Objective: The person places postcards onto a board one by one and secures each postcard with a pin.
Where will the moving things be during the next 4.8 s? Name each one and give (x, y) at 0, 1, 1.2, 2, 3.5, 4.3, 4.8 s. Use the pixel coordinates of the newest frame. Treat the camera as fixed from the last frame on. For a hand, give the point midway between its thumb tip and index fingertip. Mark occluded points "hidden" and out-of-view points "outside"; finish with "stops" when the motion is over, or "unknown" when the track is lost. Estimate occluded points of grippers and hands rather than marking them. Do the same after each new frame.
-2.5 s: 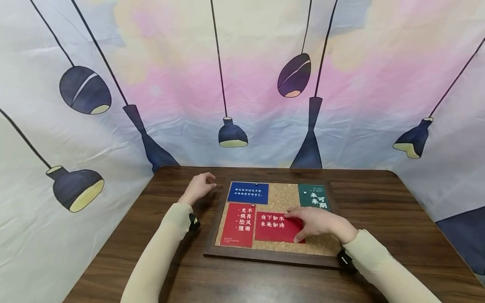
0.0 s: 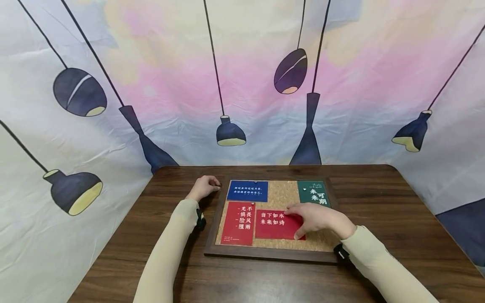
small push pin: (220, 184) (221, 183) (220, 184) (218, 183) (214, 184) (211, 183) (205, 176)
left hand: (213, 188) (215, 185) (214, 185) (210, 183) (207, 184) (203, 183) (198, 176)

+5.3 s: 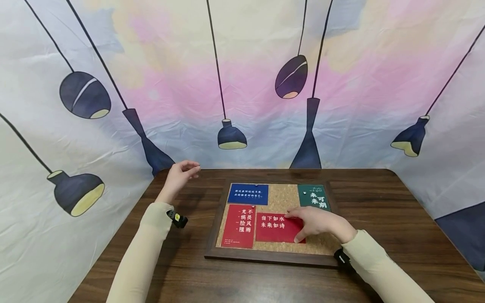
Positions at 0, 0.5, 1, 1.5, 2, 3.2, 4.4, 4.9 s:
small push pin: (199, 167) (208, 167) (226, 169) (248, 181) (262, 197) (276, 223) (273, 224) (271, 222)
left hand: (194, 167) (202, 167) (220, 169) (242, 184) (255, 200) (269, 226) (267, 228) (265, 227)

